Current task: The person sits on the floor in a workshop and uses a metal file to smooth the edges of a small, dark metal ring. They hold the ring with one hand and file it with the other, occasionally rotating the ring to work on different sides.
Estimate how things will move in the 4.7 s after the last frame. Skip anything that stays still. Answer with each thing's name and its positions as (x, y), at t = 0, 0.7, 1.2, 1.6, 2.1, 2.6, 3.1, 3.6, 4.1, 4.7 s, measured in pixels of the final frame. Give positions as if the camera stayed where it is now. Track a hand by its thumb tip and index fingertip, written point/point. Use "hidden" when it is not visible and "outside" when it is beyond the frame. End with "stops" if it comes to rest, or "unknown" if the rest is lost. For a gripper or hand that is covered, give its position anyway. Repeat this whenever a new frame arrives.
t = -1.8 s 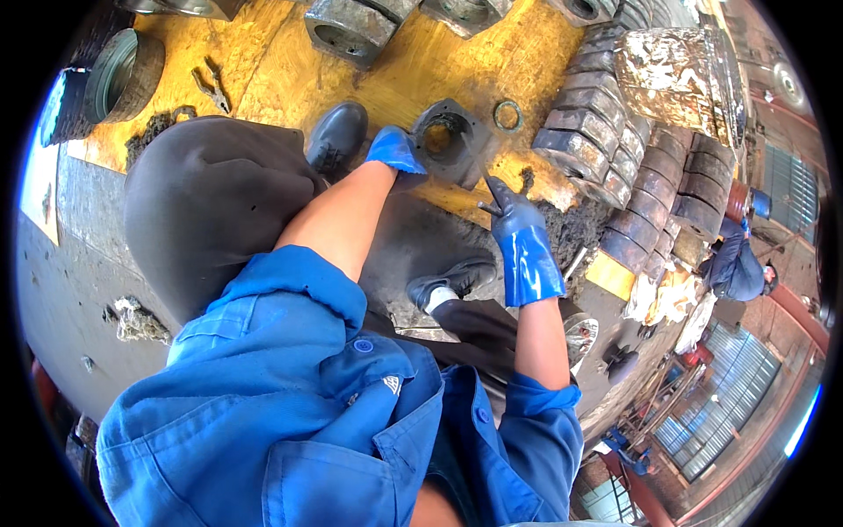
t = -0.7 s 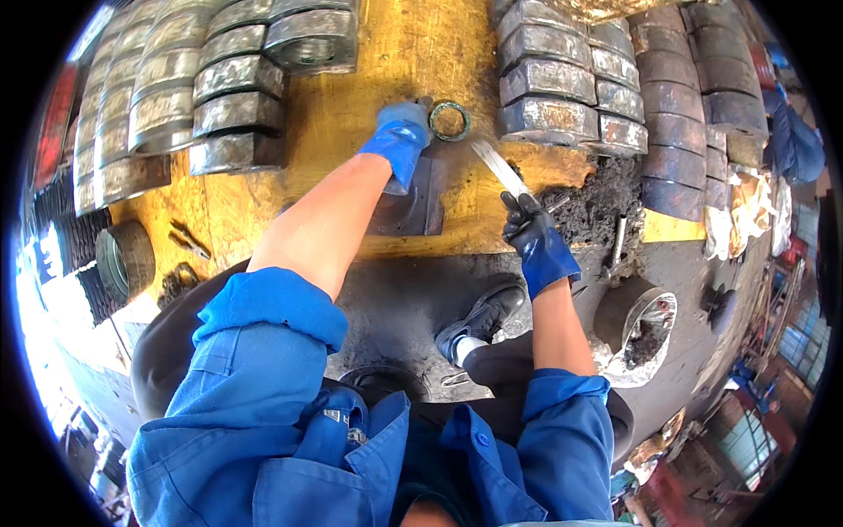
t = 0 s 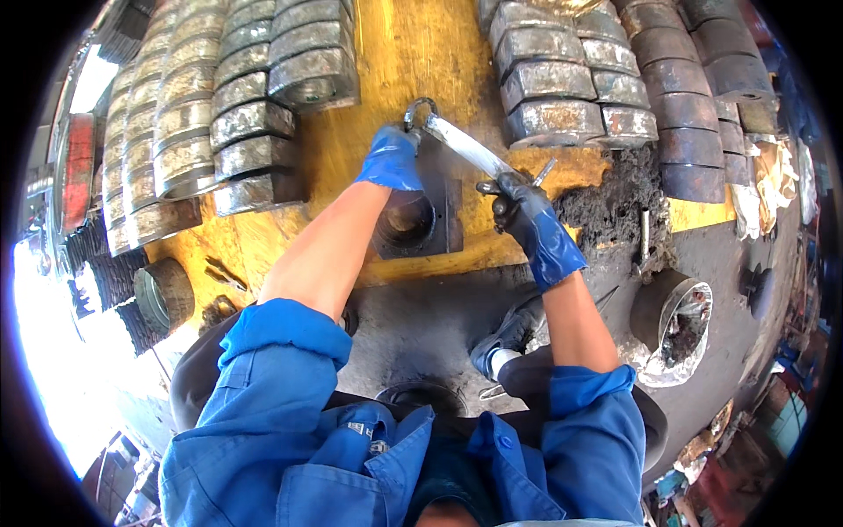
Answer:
small dark metal ring: (420, 115) outside outside outside hidden hidden hidden hidden hidden (465, 79)
flat metal file: (470, 149) (655, 91) (565, 184) (573, 204) (584, 194) (595, 212) (587, 220) (593, 230) (632, 233) (612, 392)
left hand: (416, 133)/(411, 136) outside outside (363, 11)/outside unknown
right hand: (505, 175)/(494, 176) (705, 240)/(680, 210) (636, 280)/(591, 263) (641, 293)/(596, 289) (642, 275)/(605, 270) (653, 279)/(609, 272) (650, 285)/(609, 277) (651, 293)/(608, 283) (670, 299)/(629, 295) (627, 429)/(589, 389)

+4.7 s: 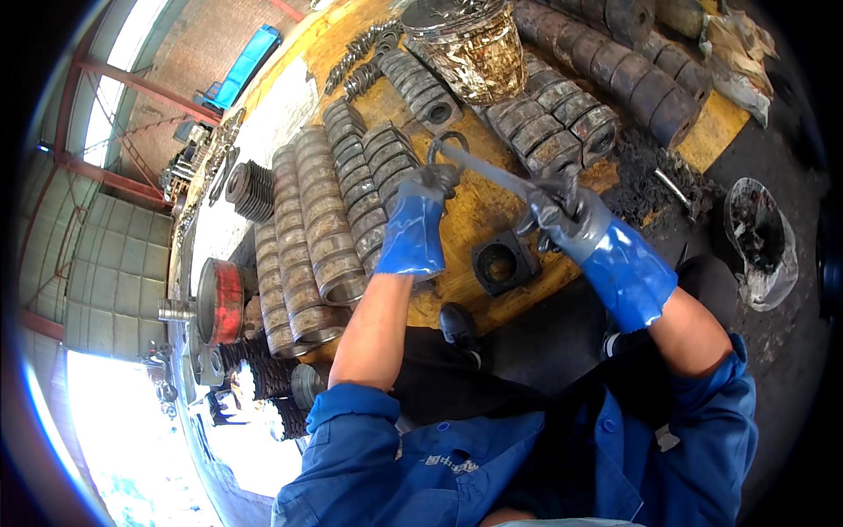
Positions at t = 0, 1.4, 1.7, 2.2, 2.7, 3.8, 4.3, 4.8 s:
small dark metal ring: (448, 152) (428, 137) (434, 142) (433, 143) (420, 142) (448, 170) (445, 173) (421, 149)
flat metal file: (485, 170) (503, 173) (497, 179) (491, 183) (507, 144) (507, 166) (488, 187) (516, 175)
left hand: (450, 172)/(451, 176) (432, 168)/(438, 160) (429, 184)/(430, 171) (443, 182)/(449, 168) (409, 158)/(441, 157) (442, 196)/(444, 197) (446, 195)/(449, 192) (430, 195)/(435, 172)
right hand: (538, 192)/(516, 195) (557, 175)/(547, 185) (562, 172)/(548, 187) (567, 176)/(549, 192) (588, 154)/(564, 166) (574, 170)/(557, 183) (547, 208)/(538, 205) (576, 171)/(560, 187)

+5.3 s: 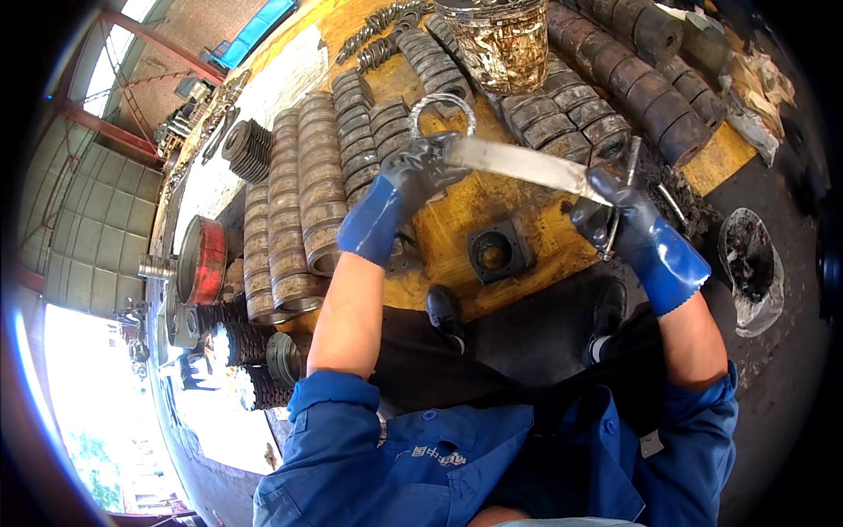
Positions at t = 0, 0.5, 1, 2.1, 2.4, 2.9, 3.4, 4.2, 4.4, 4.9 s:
small dark metal ring: (443, 121) (469, 131) (520, 138) (481, 158) (461, 170) (456, 190) (461, 192) (453, 159) (445, 150) (450, 156)
flat metal file: (520, 163) (542, 149) (536, 143) (529, 167) (532, 193) (496, 201) (502, 203) (523, 177) (539, 180) (520, 164)
left hand: (434, 144)/(448, 137) (438, 149)/(471, 146) (476, 168)/(497, 176) (476, 165)/(470, 175) (451, 174)/(439, 180) (452, 190)/(438, 191) (455, 191)/(444, 193) (443, 162)/(440, 165) (433, 155)/(433, 159) (440, 157)/(436, 163)
right hand: (600, 168)/(578, 175) (607, 163)/(585, 178) (604, 159)/(583, 173) (589, 176)/(566, 188) (566, 226)/(555, 195) (575, 236)/(547, 215) (570, 232)/(561, 219) (580, 212)/(565, 191) (574, 212)/(562, 193) (572, 205)/(561, 181)

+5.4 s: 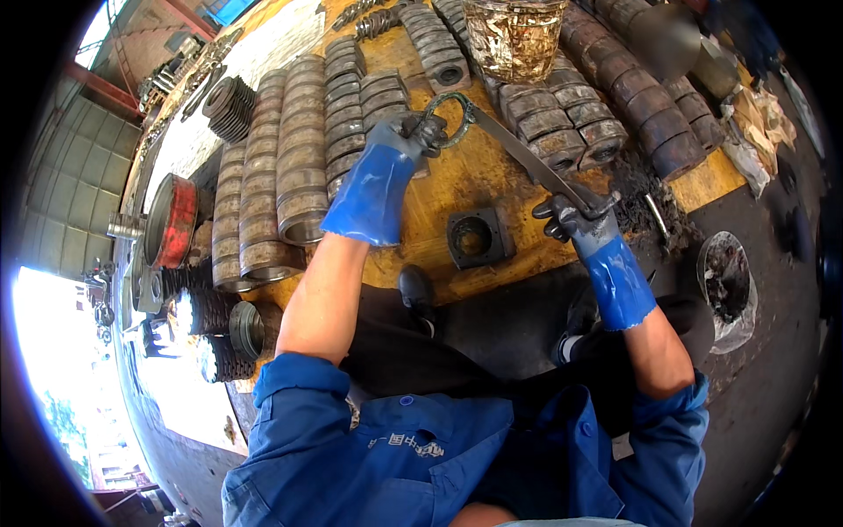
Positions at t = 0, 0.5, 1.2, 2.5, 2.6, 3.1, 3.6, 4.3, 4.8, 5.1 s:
small dark metal ring: (447, 121) (460, 117) (466, 135) (471, 101) (459, 97) (469, 114) (448, 90) (459, 95) (470, 121) (473, 141)
flat metal file: (523, 154) (539, 153) (537, 174) (550, 125) (540, 138) (542, 147) (540, 142) (546, 139) (546, 144) (541, 156)
left hand: (440, 125)/(438, 127) (443, 131)/(445, 118) (436, 144)/(437, 133) (448, 115)/(471, 114) (442, 110)/(463, 109) (455, 128)/(465, 122) (427, 106)/(444, 99) (446, 108)/(456, 108) (455, 128)/(460, 131) (461, 139)/(462, 141)
right hand: (556, 195)/(549, 184) (589, 180)/(573, 182) (600, 180)/(581, 192) (622, 167)/(597, 171) (614, 172)/(589, 175) (622, 165)/(598, 175) (611, 172)/(586, 181) (615, 175)/(592, 178) (621, 169)/(590, 180) (619, 175)/(586, 185)

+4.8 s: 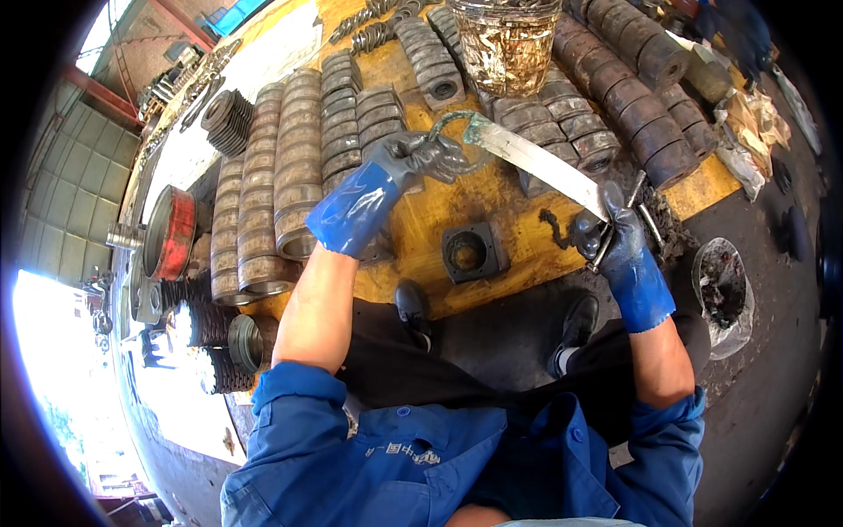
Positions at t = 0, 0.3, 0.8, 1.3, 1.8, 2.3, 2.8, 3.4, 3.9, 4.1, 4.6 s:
small dark metal ring: (462, 141) (465, 160) (448, 121) (474, 150) (485, 154) (490, 168) (479, 159) (432, 156) (456, 161) (442, 165) (470, 141)
flat metal file: (537, 161) (533, 173) (551, 151) (544, 157) (548, 159) (565, 144) (780, 156) (725, 336) (708, 342) (705, 338) (707, 352)
left hand: (447, 148)/(453, 151) (453, 159)/(454, 161) (431, 129)/(443, 134) (459, 157)/(465, 155) (475, 160)/(475, 166) (476, 172)/(471, 175) (464, 155)/(467, 159) (413, 157)/(405, 157) (434, 164)/(426, 163) (427, 158)/(417, 157) (454, 153)/(457, 155)
right hand: (612, 184)/(582, 195) (610, 190)/(578, 201) (618, 187)/(591, 193) (612, 188)/(584, 192) (608, 190)/(580, 190) (625, 179)/(594, 184) (798, 230)/(767, 201) (721, 354)/(716, 349) (703, 356)/(702, 357) (702, 372)/(703, 363) (710, 377)/(701, 365)

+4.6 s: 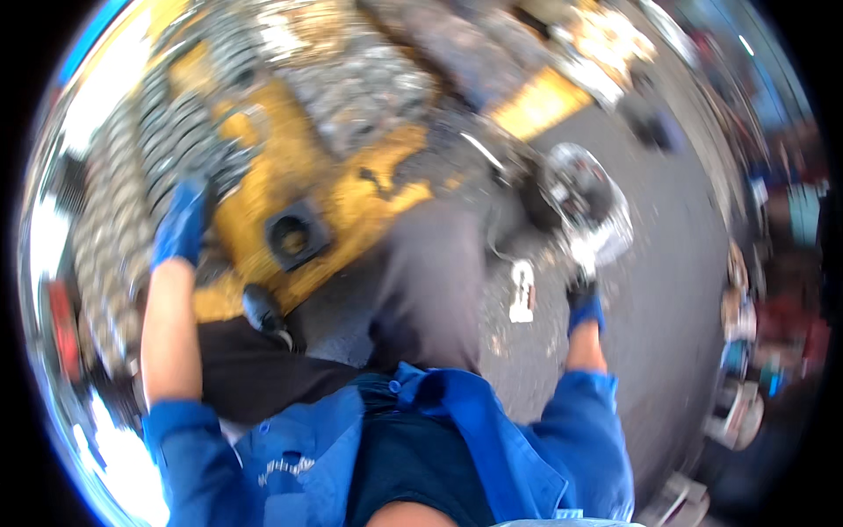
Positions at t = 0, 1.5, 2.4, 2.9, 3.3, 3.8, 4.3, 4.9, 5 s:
small dark metal ring: (242, 129) (235, 126) (200, 122) (217, 123) (221, 118) (227, 117) (231, 116) (202, 175) (205, 177)
flat metal file: (581, 257) (234, 112) (260, 139) (250, 129) (256, 131) (237, 146) (250, 152) (236, 156) (234, 159)
left hand: (226, 148)/(235, 147) (224, 144)/(238, 135) (185, 139)/(188, 136) (215, 154)/(210, 146) (180, 121)/(171, 114) (226, 114)/(216, 109) (220, 111)/(213, 104) (184, 167)/(177, 170) (185, 170)/(177, 174)
right hand: (594, 279)/(579, 270) (306, 123)/(280, 145) (330, 136)/(310, 153) (303, 143)/(291, 146) (288, 147)/(279, 147) (280, 151)/(274, 149) (305, 177)/(305, 177) (316, 179)/(279, 158) (315, 182)/(277, 161)

